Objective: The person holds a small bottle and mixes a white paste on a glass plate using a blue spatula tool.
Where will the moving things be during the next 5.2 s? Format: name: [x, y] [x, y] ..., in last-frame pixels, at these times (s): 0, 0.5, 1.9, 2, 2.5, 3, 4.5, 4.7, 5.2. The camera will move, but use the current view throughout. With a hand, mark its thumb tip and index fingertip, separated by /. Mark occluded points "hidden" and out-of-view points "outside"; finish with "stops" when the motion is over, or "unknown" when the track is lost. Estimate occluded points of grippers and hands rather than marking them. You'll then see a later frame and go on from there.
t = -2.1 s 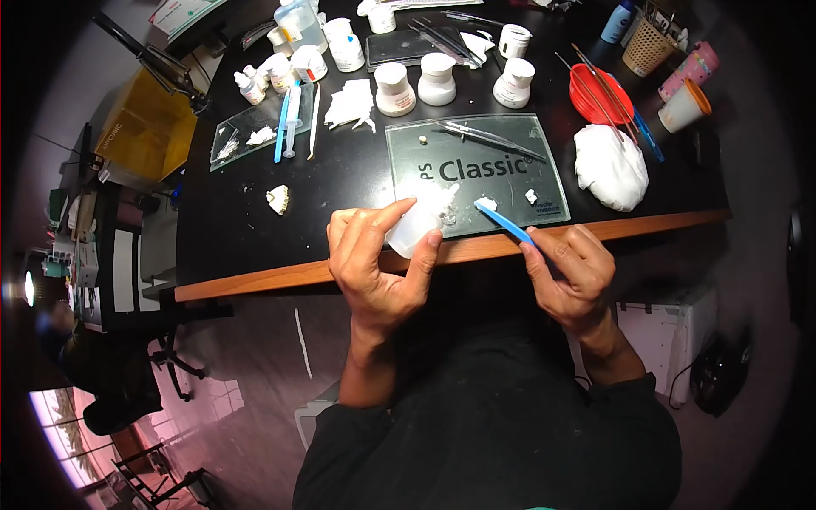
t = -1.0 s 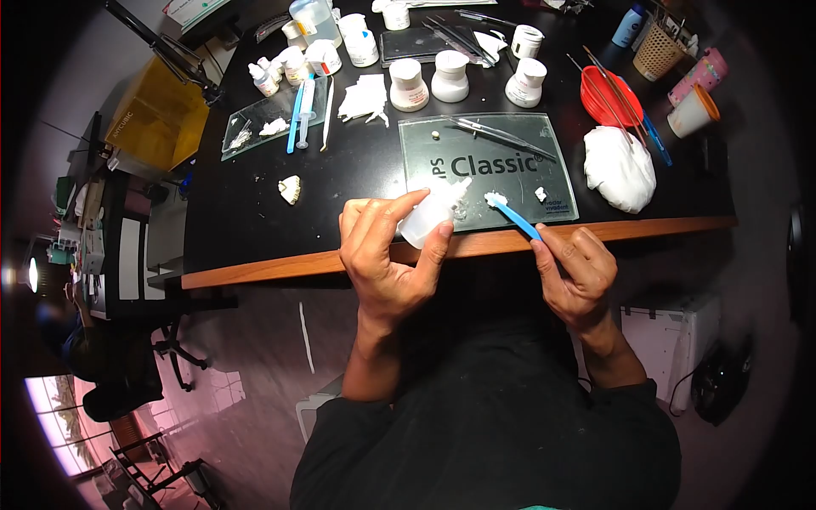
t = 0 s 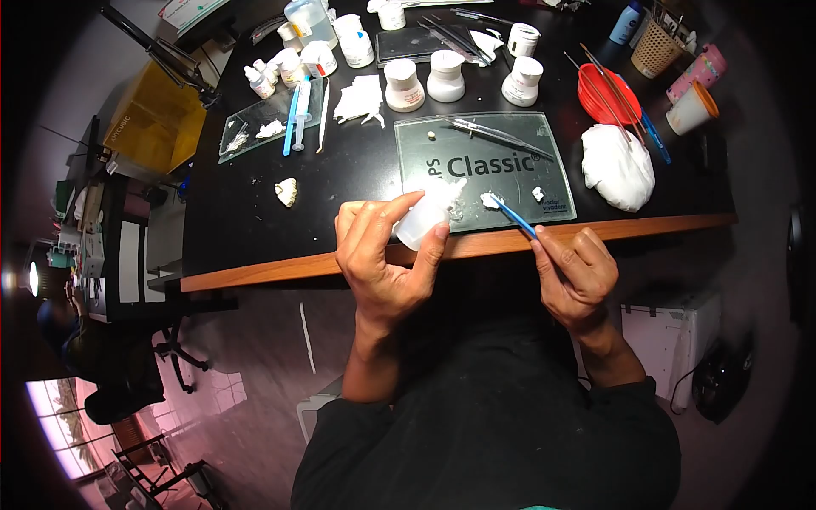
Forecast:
small translucent dropper bottle: [422, 219] [423, 219] [424, 219] [425, 218] [425, 219] [428, 223] [453, 219] [437, 216] [428, 222]
blue mixing spatula: [518, 221] [519, 220] [517, 221] [517, 220] [518, 222] [515, 225] [537, 217] [531, 218] [520, 226]
left hand: [443, 224]/[420, 194] [444, 224]/[421, 194] [444, 225]/[422, 195] [444, 225]/[423, 195] [444, 225]/[422, 196] [443, 228]/[426, 200] [462, 224]/[452, 193] [451, 220]/[438, 191] [440, 224]/[424, 197]
right hand: [535, 243]/[538, 227] [534, 242]/[536, 226] [532, 242]/[535, 228] [533, 240]/[536, 227] [532, 241]/[533, 224] [531, 246]/[534, 229] [550, 236]/[555, 218] [547, 239]/[550, 222] [536, 254]/[535, 232]

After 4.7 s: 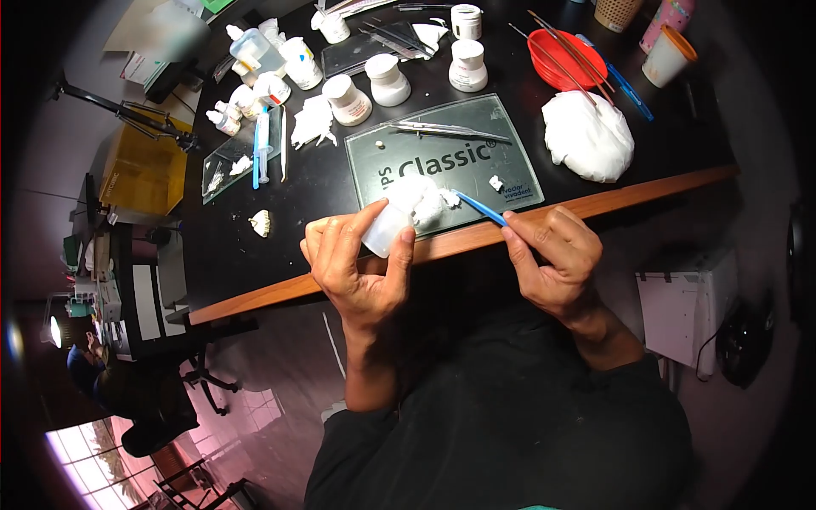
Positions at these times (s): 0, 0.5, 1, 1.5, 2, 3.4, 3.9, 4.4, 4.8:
small translucent dropper bottle: [388, 227] [379, 234] [377, 238] [367, 234] stops
blue mixing spatula: [487, 212] [478, 221] [474, 222] [482, 218] [479, 217] [479, 212] [473, 223] [479, 215] [485, 202]
left hand: [403, 228]/[383, 203] [392, 234]/[370, 211] stops
right hand: [510, 230]/[507, 213] [503, 246]/[490, 226] [494, 239]/[490, 225] [501, 231]/[501, 212] [498, 231]/[499, 215] [496, 230]/[494, 215] [492, 235]/[489, 223] [498, 230]/[495, 217] [504, 214]/[503, 203]

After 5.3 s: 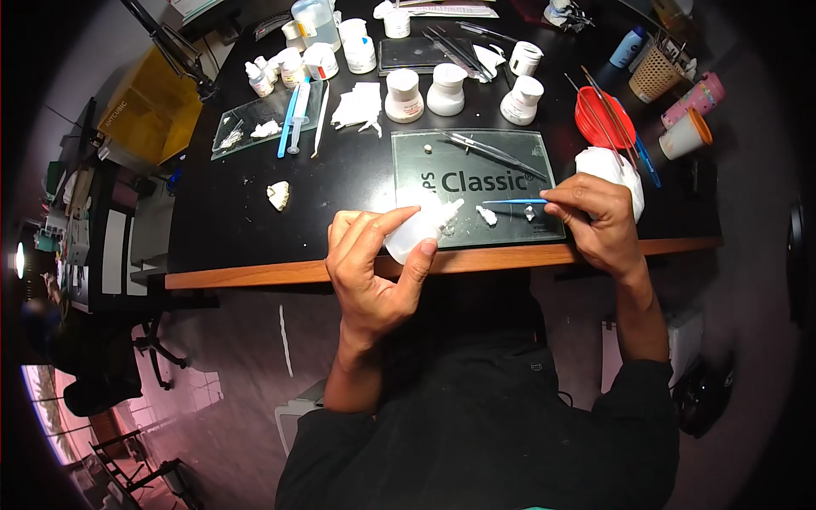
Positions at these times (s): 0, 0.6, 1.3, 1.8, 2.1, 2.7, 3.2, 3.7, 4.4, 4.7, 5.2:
blue mixing spatula: [525, 200] [519, 196] [534, 215] [524, 230] [519, 234] [519, 233] [521, 228] [516, 235] [519, 224] [516, 230] [519, 232]
right hand: [547, 206]/[544, 194] [545, 197]/[537, 188] [552, 226]/[551, 211] [542, 249]/[542, 233] [536, 250]/[537, 237] [542, 256]/[535, 237] [539, 249]/[540, 230] [534, 257]/[530, 234] [541, 237]/[534, 223] [539, 247]/[529, 229] [534, 252]/[532, 232]

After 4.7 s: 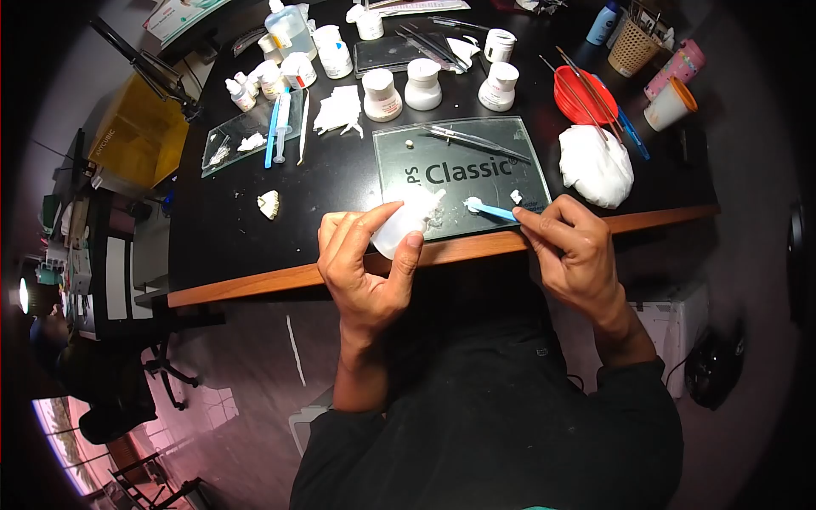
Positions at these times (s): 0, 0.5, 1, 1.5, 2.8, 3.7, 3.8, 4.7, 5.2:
right hand: [528, 229]/[516, 212] [525, 235]/[520, 215] [520, 243]/[512, 221] stops

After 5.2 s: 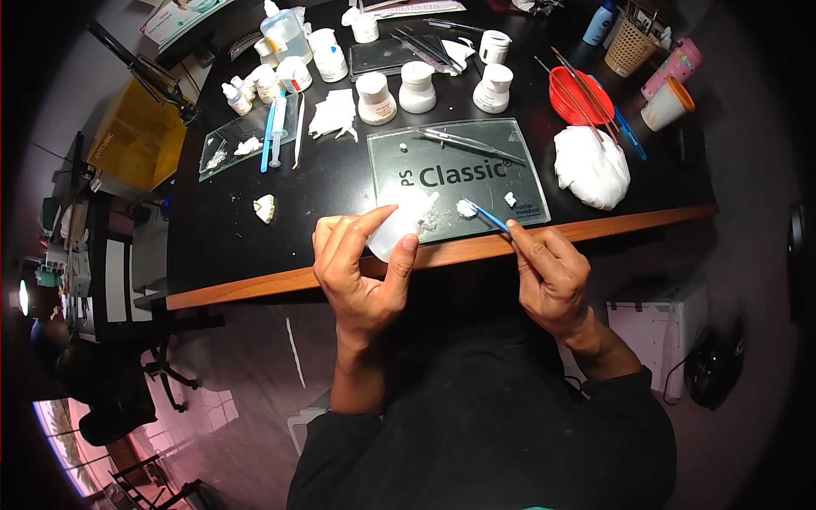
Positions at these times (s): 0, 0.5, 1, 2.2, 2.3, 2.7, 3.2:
small translucent dropper bottle: [395, 231] [395, 230] [394, 230] [402, 235] [405, 234] [425, 230] [412, 224]
blue mixing spatula: [496, 221] [496, 223] [492, 226] [499, 224] [507, 214] [514, 200] [511, 209]
right hand: [520, 248]/[509, 219] [517, 245]/[508, 221] [514, 252]/[506, 228] [520, 246]/[516, 220] [527, 234]/[524, 210] [534, 219]/[532, 198] [530, 227]/[530, 207]

